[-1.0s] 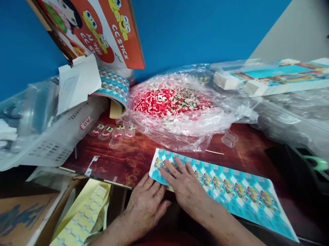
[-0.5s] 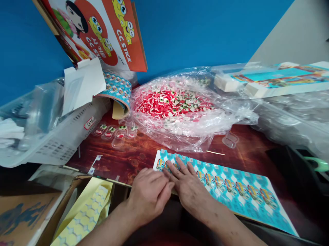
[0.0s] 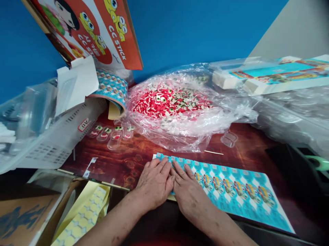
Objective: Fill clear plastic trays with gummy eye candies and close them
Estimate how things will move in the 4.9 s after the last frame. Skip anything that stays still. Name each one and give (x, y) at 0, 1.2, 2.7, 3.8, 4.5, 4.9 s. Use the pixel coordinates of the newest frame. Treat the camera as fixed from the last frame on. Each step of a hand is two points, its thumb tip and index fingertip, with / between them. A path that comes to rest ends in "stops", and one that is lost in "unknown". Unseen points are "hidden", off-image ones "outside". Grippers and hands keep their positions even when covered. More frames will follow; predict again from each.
blue patterned sticker sheet: (221, 187) (227, 193) (250, 201) (237, 195) stops
blue cartoon sticker label: (157, 166) (157, 166) (182, 173) (181, 194) (155, 158) (154, 159)
left hand: (173, 178)/(171, 166) (117, 147)/(113, 143) (183, 181)/(180, 171) (172, 227)/(170, 183) (147, 157)/(148, 154) (146, 157)/(148, 155)
right hand: (169, 188)/(162, 178) (205, 188)/(195, 174) (189, 170)/(184, 164) unknown

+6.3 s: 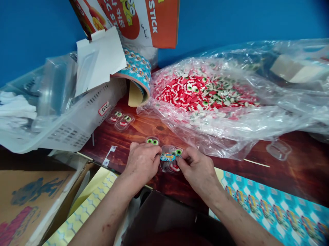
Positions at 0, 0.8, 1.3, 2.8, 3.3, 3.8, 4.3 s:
clear tray of gummy eyes: (171, 159) (175, 159) (175, 159) (246, 214) (241, 199) (278, 225) (266, 208)
blue cartoon sticker label: (168, 157) (175, 159) (177, 160) (246, 215) (242, 207) (287, 235) (273, 213)
left hand: (159, 154)/(161, 157) (168, 157)/(167, 158) (175, 162)/(174, 161) (282, 236)/(250, 219) (260, 214)/(244, 197) (294, 222)/(272, 213) (261, 198)/(240, 183)
right hand: (180, 157)/(182, 163) (186, 159)/(190, 165) (186, 159)/(189, 164) (267, 231)/(245, 175) (264, 218)/(244, 215) (299, 233)/(271, 211) (291, 223)/(272, 231)

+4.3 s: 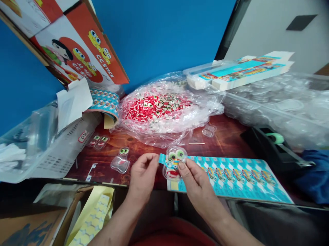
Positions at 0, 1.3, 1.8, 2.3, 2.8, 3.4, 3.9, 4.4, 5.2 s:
blue patterned sticker sheet: (226, 176) (226, 176) (226, 176) (221, 173) (226, 173) (225, 168) stops
clear tray of gummy eyes: (174, 164) (184, 162) outside hidden hidden hidden hidden hidden hidden
blue cartoon sticker label: (172, 164) (185, 164) outside hidden hidden hidden hidden hidden hidden
blue cartoon sticker label: hidden hidden (194, 172) (182, 171) (180, 171) (120, 176) (117, 165) (117, 162) (122, 156)
left hand: (163, 158)/(161, 156) (181, 162)/(177, 149) (197, 174)/(191, 159) (175, 162)/(175, 159) (170, 156)/(172, 155) (112, 182)/(119, 178) (115, 170)/(116, 170) (112, 165)/(116, 165) (119, 156)/(122, 152)
right hand: (177, 165)/(175, 175) (190, 163)/(184, 167) outside (188, 162)/(182, 156) (193, 175)/(186, 173) (135, 168)/(137, 172) (123, 155)/(122, 156) (122, 153)/(123, 154) (132, 152)/(132, 154)

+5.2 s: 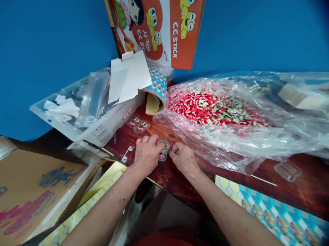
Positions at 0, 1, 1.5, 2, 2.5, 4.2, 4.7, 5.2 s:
blue patterned sticker sheet: (275, 217) (275, 217) (275, 217) (275, 217) (275, 217) (290, 225) (265, 200) (265, 200)
clear tray of gummy eyes: (162, 150) (173, 154) (208, 181) (225, 195) (230, 199) hidden hidden hidden
clear tray of gummy eyes: (142, 127) (142, 127) (142, 127) (142, 127) (142, 127) (142, 127) (142, 127) (157, 137)
clear tray of gummy eyes: (134, 123) (134, 123) (134, 123) (134, 123) (134, 123) (134, 123) (134, 123) (149, 137)
blue cartoon sticker label: (163, 152) (170, 156) (212, 187) (222, 196) (233, 202) hidden hidden hidden
blue cartoon sticker label: (242, 204) (242, 204) (242, 204) (242, 204) hidden (235, 199) (225, 195) (214, 191)
left hand: (161, 151)/(162, 147) (170, 163)/(170, 157) (212, 178)/(200, 173) (223, 191)/(216, 181) (241, 198)/(234, 187) (230, 182)/(233, 179) (171, 132)/(170, 127) (158, 134)/(154, 128)
right hand: (172, 151)/(173, 154) (174, 150)/(176, 143) (234, 183)/(222, 169) (232, 193)/(215, 182) (241, 196)/(232, 208) (255, 201)/(240, 187) unknown

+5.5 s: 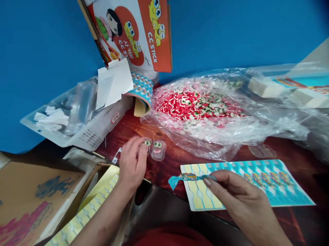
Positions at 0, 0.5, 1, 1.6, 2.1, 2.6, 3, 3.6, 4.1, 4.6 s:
clear tray of gummy eyes: (158, 150) (158, 150) (158, 150) (158, 150) (158, 150) (158, 150) (162, 146) (162, 147) (185, 177) (208, 186)
blue cartoon sticker label: (189, 177) (158, 152) (161, 149) (159, 145) (161, 147) (162, 147) (162, 146) (164, 148) (192, 182) (216, 192)
left hand: (149, 148)/(148, 140) (152, 148)/(151, 155) (156, 144)/(152, 149) (153, 141)/(149, 147) (155, 142)/(153, 147) (157, 142)/(154, 145) (163, 151)/(163, 153) (160, 157)/(165, 152) (195, 174)/(185, 170) (218, 188)/(202, 179)
right hand: (201, 180)/(204, 182) (168, 152)/(170, 156) (170, 151)/(171, 156) (169, 146)/(168, 150) (170, 149)/(170, 153) (171, 151)/(169, 155) (170, 151)/(169, 153) (163, 141)/(165, 141) (191, 171)/(187, 151) (220, 195)/(217, 200)

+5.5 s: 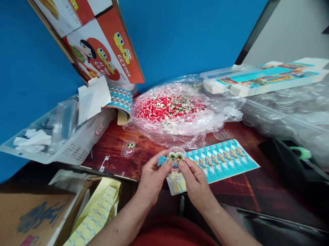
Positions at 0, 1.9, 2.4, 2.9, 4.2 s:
blue patterned sticker sheet: (212, 163) (206, 168) (217, 173) (218, 162) (218, 162)
blue cartoon sticker label: (192, 169) (192, 169) (195, 173) (161, 158) (132, 148)
left hand: (171, 160)/(169, 154) (174, 164)/(176, 165) (175, 158)/(178, 159) (141, 149)/(153, 151) (123, 146)/(125, 145)
right hand: (179, 162)/(174, 166) (238, 175)/(227, 166) (206, 176)/(202, 175) (158, 152)/(161, 154) (135, 144)/(136, 147)

